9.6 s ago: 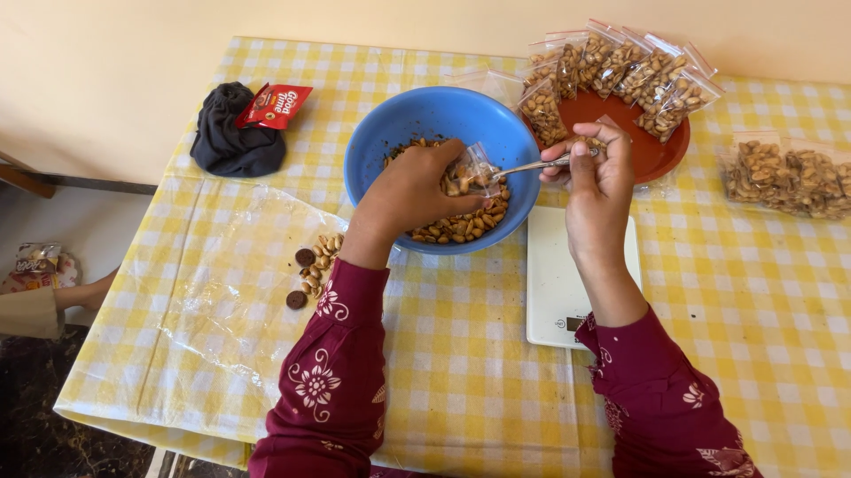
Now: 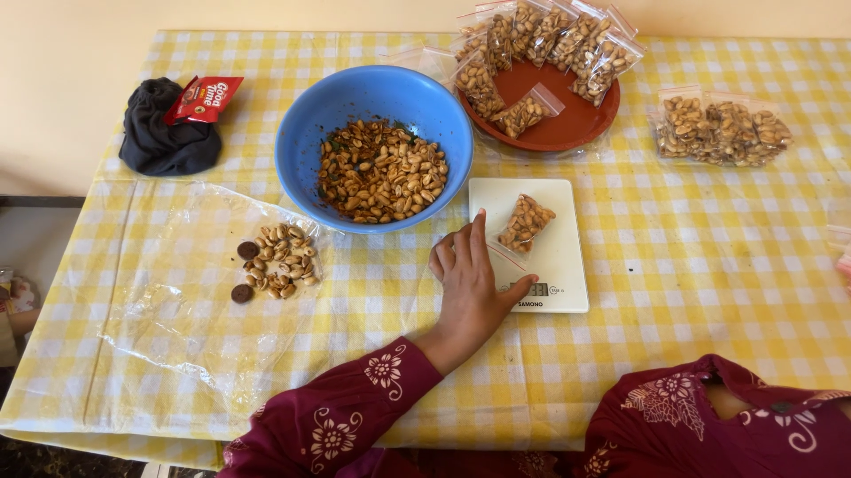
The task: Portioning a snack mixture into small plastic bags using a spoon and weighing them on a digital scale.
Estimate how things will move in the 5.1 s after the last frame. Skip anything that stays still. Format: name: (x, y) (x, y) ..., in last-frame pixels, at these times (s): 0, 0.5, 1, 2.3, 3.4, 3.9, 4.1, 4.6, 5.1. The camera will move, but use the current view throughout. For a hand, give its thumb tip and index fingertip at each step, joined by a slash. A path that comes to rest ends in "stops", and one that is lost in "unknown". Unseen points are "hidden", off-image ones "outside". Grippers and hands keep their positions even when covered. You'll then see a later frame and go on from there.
metal spoon: hidden hidden (764, 114) (486, 172) (490, 182) (491, 181) (501, 165) (478, 137) (580, 85)
small zip bag of peanuts: (523, 228) (521, 224) (478, 241) (436, 249) (440, 260) (435, 260) (434, 255) (463, 262) (524, 230)
left hand: (531, 281)/(480, 215) (522, 259)/(480, 204) (473, 224)/(436, 178) (433, 204)/(461, 192) (434, 213)/(475, 203) (430, 210)/(471, 198) (425, 207)/(464, 196) (475, 250)/(474, 206) (530, 230)/(510, 208)

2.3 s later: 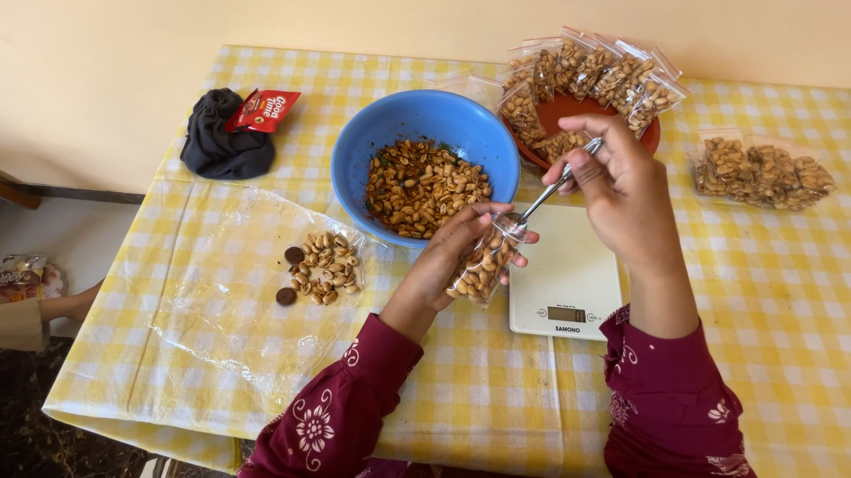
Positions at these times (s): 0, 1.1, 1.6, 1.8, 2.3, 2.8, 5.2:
metal spoon: (548, 191) (544, 201) (543, 201) (553, 187) (534, 159) (645, 117) hidden
small zip bag of peanuts: (485, 262) (488, 272) (483, 272) (481, 267) (510, 276) (570, 250) (543, 255)
left hand: (488, 218)/(513, 209) (489, 227)/(525, 221) (484, 224)/(521, 216) (479, 221)/(513, 213) (524, 265)/(523, 224) (577, 250)/(557, 228) (553, 258)/(542, 230)
right hand: (566, 153)/(559, 128) (562, 157)/(547, 136) (569, 152)/(555, 133) (583, 145)/(571, 126) (556, 149)/(550, 131) (681, 112)/(684, 97) unknown

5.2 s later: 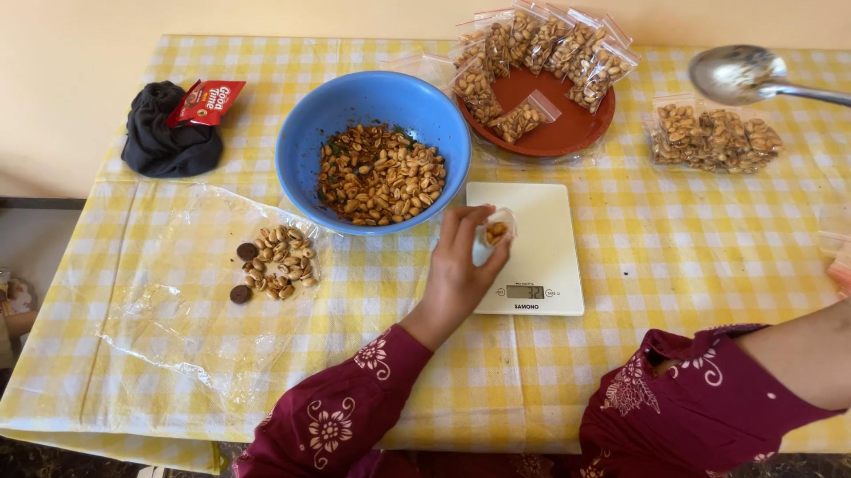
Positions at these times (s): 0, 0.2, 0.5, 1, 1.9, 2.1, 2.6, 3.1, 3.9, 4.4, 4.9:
metal spoon: hidden (705, 126) (522, 173) (476, 197) (501, 170) (507, 164) (515, 150) (491, 123) (619, 140) (640, 170) (657, 170)
small zip bag of peanuts: (495, 235) (475, 227) (456, 247) (459, 257) (459, 229) (460, 228) (454, 226) (455, 227) (514, 238) (532, 235) (522, 240)
left hand: (504, 238)/(491, 209) (487, 231)/(469, 207) (484, 237)/(450, 212) (494, 249)/(459, 197) (482, 234)/(477, 215) (479, 231)/(474, 211) (476, 230)/(466, 207) (466, 218)/(465, 213) (522, 238)/(527, 227) (509, 253)/(540, 240) (488, 269)/(510, 234)

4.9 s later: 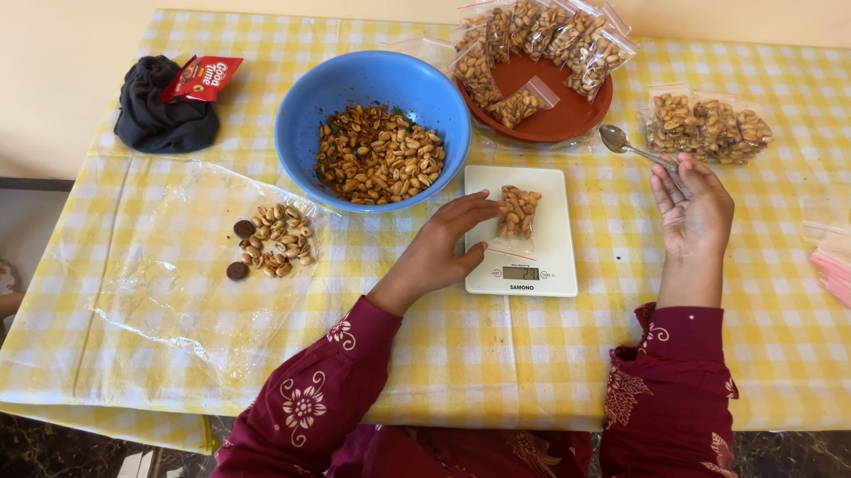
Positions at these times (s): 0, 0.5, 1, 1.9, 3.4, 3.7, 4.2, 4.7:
metal spoon: (649, 154) (658, 155) (660, 155) (612, 166) (528, 214) (531, 210) (530, 205) (499, 171)
small zip bag of peanuts: (516, 219) (516, 219) (516, 219) (486, 224) (479, 253) (479, 250) (469, 244) (439, 221)
left hand: (483, 246)/(505, 211) (476, 235)/(497, 211) (483, 239)/(500, 226) (476, 203)/(473, 205) (473, 198)/(504, 208) (472, 196)/(500, 208) (460, 191)/(493, 195) (417, 174)/(451, 165)
right hand: (681, 160)/(681, 157) (693, 161)/(691, 157) (697, 160)/(695, 158) (651, 156)/(646, 156) (563, 187)/(547, 195) (570, 183)/(555, 186) (571, 182)/(562, 177) (536, 148)/(528, 144)

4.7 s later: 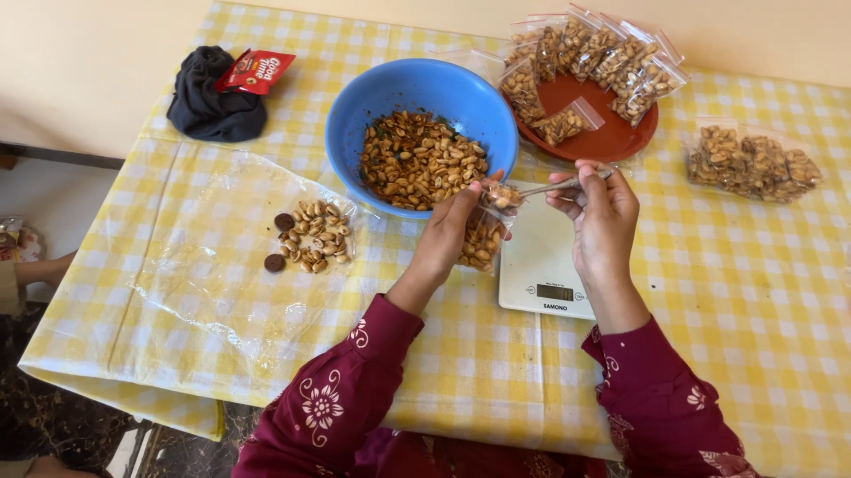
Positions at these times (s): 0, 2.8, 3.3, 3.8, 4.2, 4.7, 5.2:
metal spoon: (548, 189) hidden hidden (780, 153) (643, 149) (633, 152) (565, 185)
small zip bag of peanuts: (485, 232) (565, 239) (568, 238) (532, 234) (532, 229) (524, 226) (523, 229)
left hand: (471, 185)/(502, 178) (530, 255)/(559, 236) (550, 265)/(564, 260) (525, 209)/(522, 208) (527, 208)/(534, 195) stops

